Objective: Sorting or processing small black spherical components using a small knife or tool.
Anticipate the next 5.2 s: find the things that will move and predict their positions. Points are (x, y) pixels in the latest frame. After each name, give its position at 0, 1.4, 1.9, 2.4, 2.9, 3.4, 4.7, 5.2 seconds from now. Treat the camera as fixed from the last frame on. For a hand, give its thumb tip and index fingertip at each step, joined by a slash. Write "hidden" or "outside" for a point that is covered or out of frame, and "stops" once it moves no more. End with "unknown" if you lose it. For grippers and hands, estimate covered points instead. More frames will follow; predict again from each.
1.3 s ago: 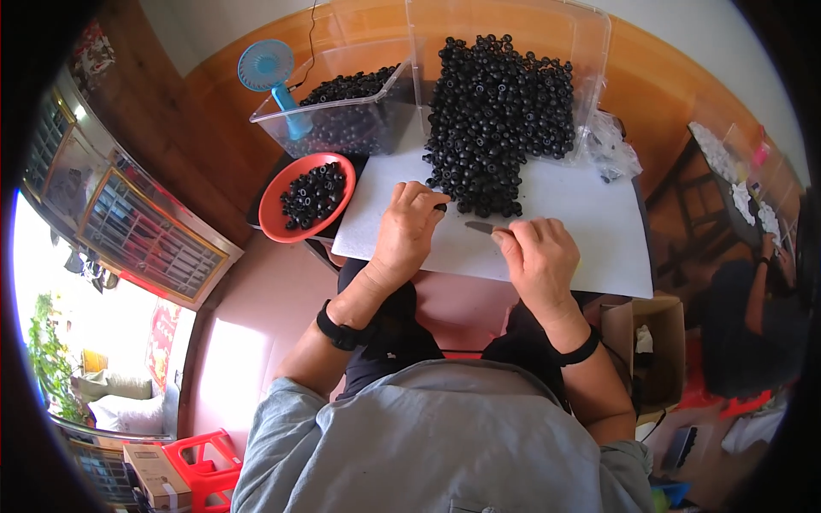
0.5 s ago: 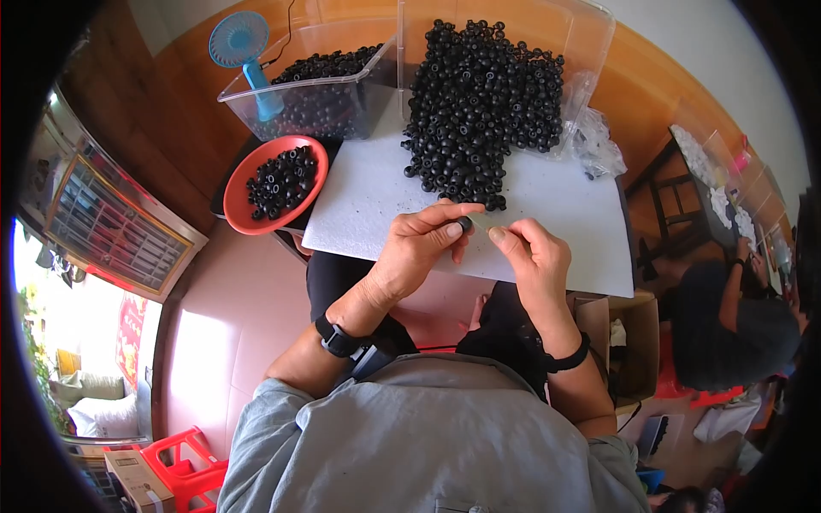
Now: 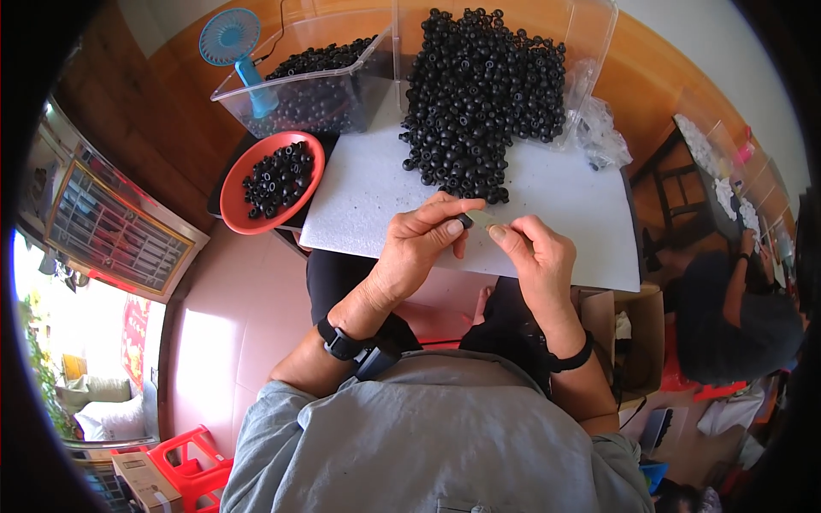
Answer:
small knife: (490, 224) (489, 226) (490, 228) (489, 230) (487, 231) (489, 226) (445, 196) (479, 173)
small black bead: (463, 222) (461, 224) (462, 226) (461, 228) (460, 228) (460, 223) (396, 192) (385, 177)
left hand: (462, 226)/(480, 205) (460, 224)/(480, 208) (457, 224)/(479, 210) (456, 225)/(477, 211) (456, 222)/(477, 215) (453, 222)/(472, 208) (391, 194)/(409, 174) (378, 180)/(396, 160)
right hand: (495, 227)/(511, 239) (495, 230)/(510, 241) (495, 231)/(511, 241) (494, 233)/(511, 242) (492, 235)/(510, 244) (496, 229)/(512, 240) (452, 214)/(468, 216) (477, 193)/(488, 199)

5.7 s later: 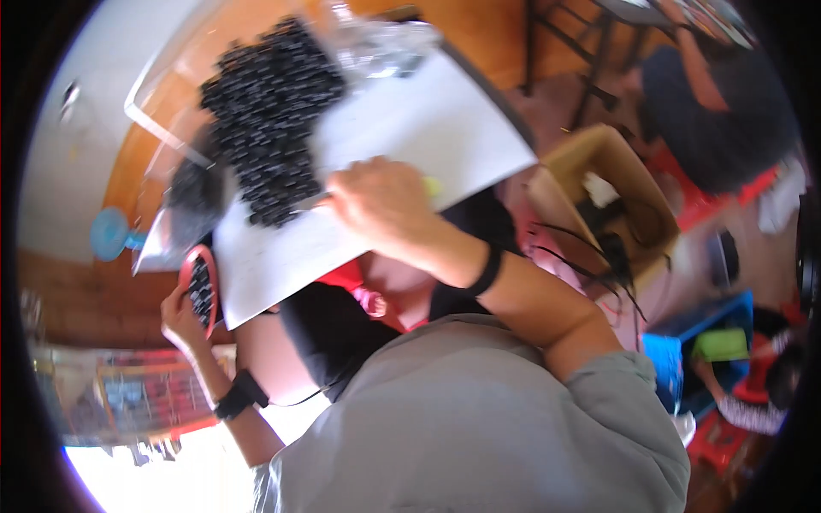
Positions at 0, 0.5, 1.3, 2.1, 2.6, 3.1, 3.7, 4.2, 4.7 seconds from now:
small knife: (316, 201) (329, 199) (329, 201) (300, 202) (298, 205) (300, 209) (311, 202) stops
left hand: (185, 297)/(182, 285) (203, 286)/(198, 277) (294, 235)/(277, 205) (248, 232)/(243, 221) (244, 236)/(240, 226) (246, 233)/(240, 222) (269, 213)/(263, 200) (263, 222)/(258, 211) (260, 230)/(256, 219)
right hand: (328, 206)/(349, 196) (339, 197)/(367, 192) (352, 205)/(372, 199) (321, 210)/(331, 197) (320, 212)/(330, 198) (312, 220)/(328, 200) (324, 210)/(342, 194) stops

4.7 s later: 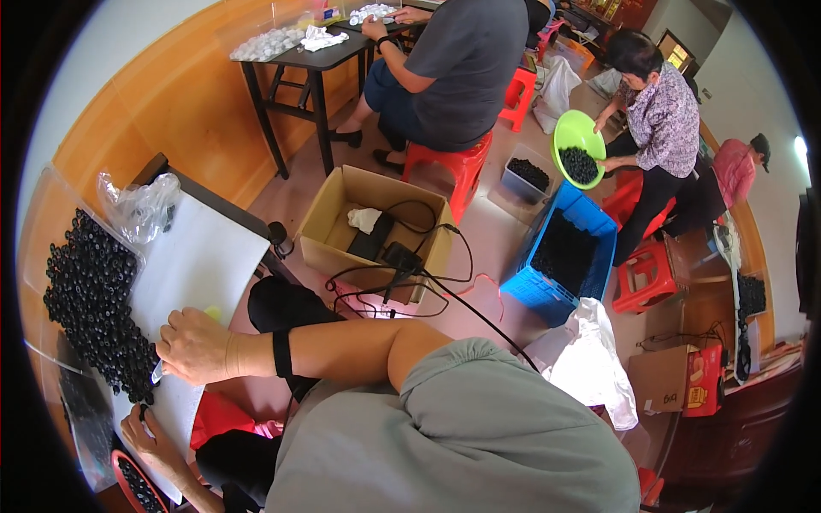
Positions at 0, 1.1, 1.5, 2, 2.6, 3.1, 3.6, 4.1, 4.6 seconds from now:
small black bead: (142, 408) (143, 414) (143, 413) (142, 414) (143, 417) (148, 417) (147, 408) (147, 403) (157, 394)
left hand: (143, 417)/(135, 409) (144, 420)/(135, 411) (142, 419)/(134, 412) (141, 420)/(133, 413) (147, 423)/(139, 418) (153, 419)/(140, 411) (151, 411)/(145, 410) (135, 409)/(142, 389) (154, 398)/(153, 387)

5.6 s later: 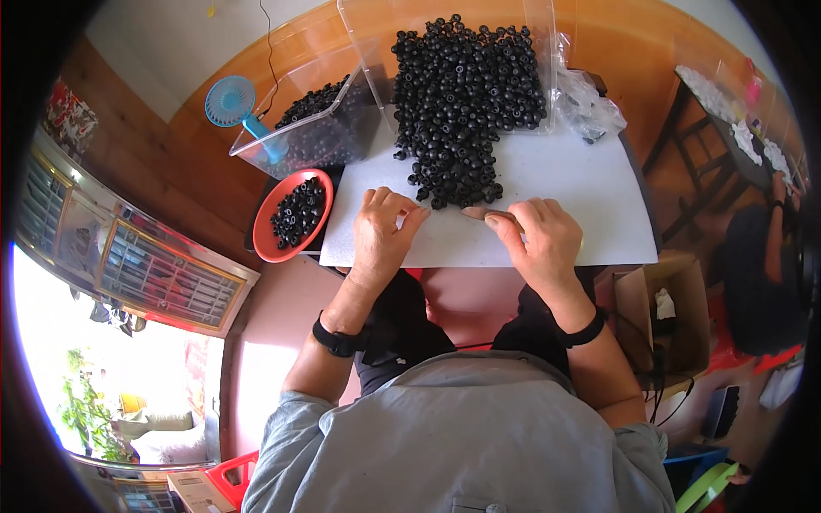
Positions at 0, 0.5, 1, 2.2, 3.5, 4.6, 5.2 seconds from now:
small black bead: (425, 207) (412, 206) (423, 205) (465, 214) (462, 215) hidden hidden
left hand: (422, 214)/(412, 212) (404, 217)/(401, 203) (423, 212)/(424, 200) (457, 211)/(472, 198) (456, 215)/(472, 200) (304, 207)/(305, 191) (436, 204)/(430, 198)
right hand: (494, 215)/(517, 223) (494, 217)/(516, 226) (496, 215)/(518, 223) (506, 210)/(524, 218) (498, 211)/(517, 221) (510, 221)/(523, 220) (509, 220)/(523, 219)

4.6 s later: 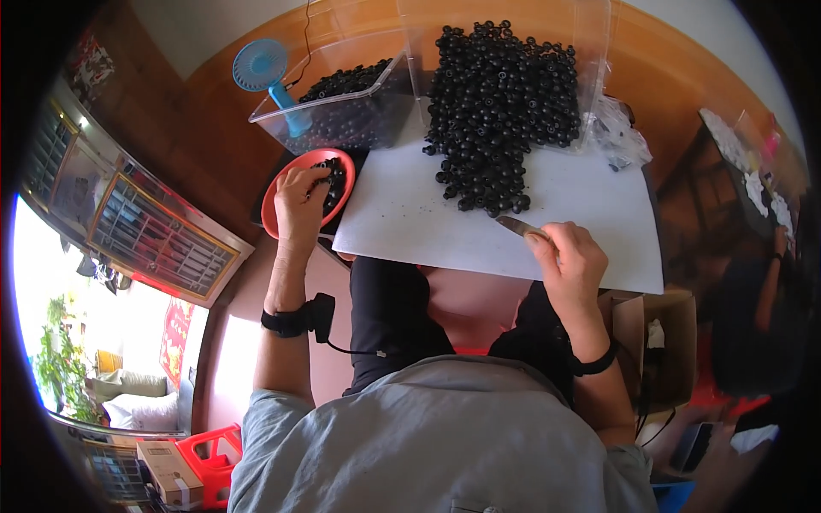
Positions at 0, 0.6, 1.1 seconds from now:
left hand: (324, 187)/(327, 171) (460, 206)/(456, 199) (453, 207)/(454, 203)

